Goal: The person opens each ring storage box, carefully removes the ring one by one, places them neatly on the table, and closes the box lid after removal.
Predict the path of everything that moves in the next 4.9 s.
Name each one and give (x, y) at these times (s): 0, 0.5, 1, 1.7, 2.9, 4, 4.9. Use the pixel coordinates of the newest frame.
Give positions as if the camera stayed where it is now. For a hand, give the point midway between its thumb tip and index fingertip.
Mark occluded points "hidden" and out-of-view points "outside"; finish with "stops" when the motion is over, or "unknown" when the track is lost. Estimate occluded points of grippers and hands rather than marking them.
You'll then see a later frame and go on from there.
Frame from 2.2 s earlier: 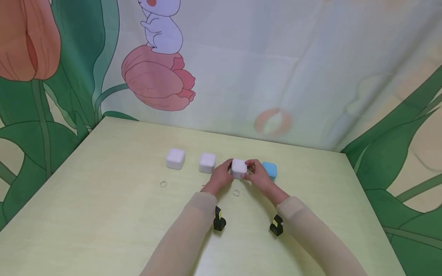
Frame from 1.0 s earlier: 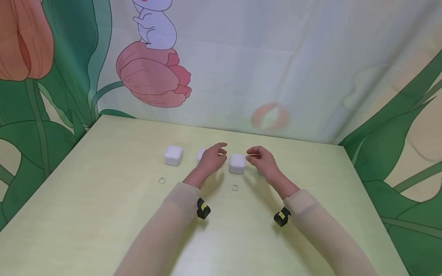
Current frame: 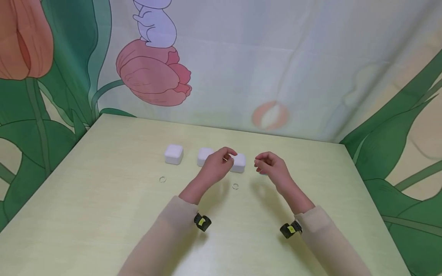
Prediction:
left hand: (228, 155) (247, 169) (259, 173) (255, 168) (253, 162) stops
right hand: (247, 158) (259, 165) (271, 176) (282, 168) (264, 159) stops

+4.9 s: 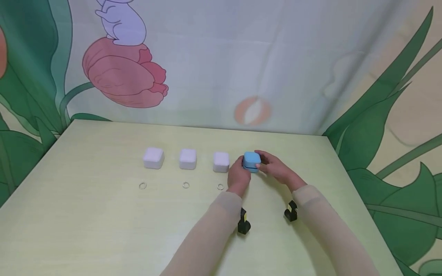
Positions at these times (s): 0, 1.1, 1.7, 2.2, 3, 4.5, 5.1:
right hand: (247, 156) (247, 153) (247, 152) (248, 150) (248, 149) (249, 148) (255, 143)

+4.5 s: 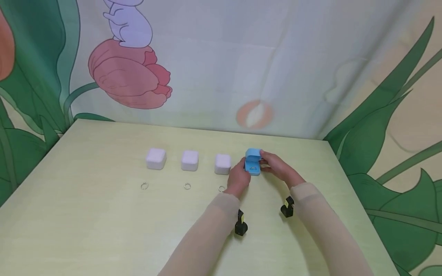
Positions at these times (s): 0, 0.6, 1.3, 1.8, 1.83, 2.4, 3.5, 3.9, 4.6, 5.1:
right hand: (250, 151) (257, 145) (252, 160) (249, 164) stops

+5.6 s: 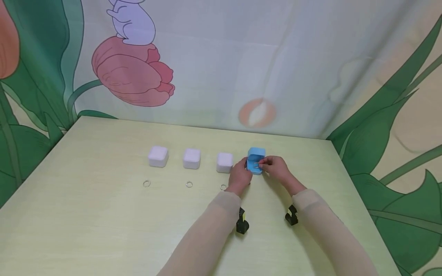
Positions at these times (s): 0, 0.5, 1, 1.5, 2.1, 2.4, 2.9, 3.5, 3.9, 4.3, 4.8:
silver ring: (256, 164) (257, 162) (259, 167) (257, 173) (257, 182) (257, 185) stops
right hand: (251, 162) (251, 160) (254, 163) (252, 168) (252, 175) (251, 177) stops

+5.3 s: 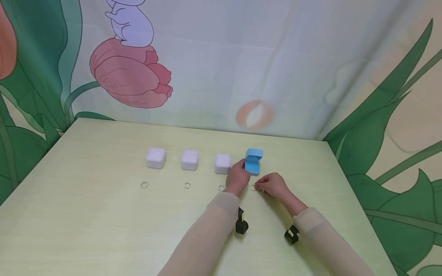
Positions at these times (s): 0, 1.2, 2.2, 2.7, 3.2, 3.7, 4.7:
right hand: (247, 180) (251, 168) (252, 150) (250, 150) (250, 151) (249, 153) (249, 160)

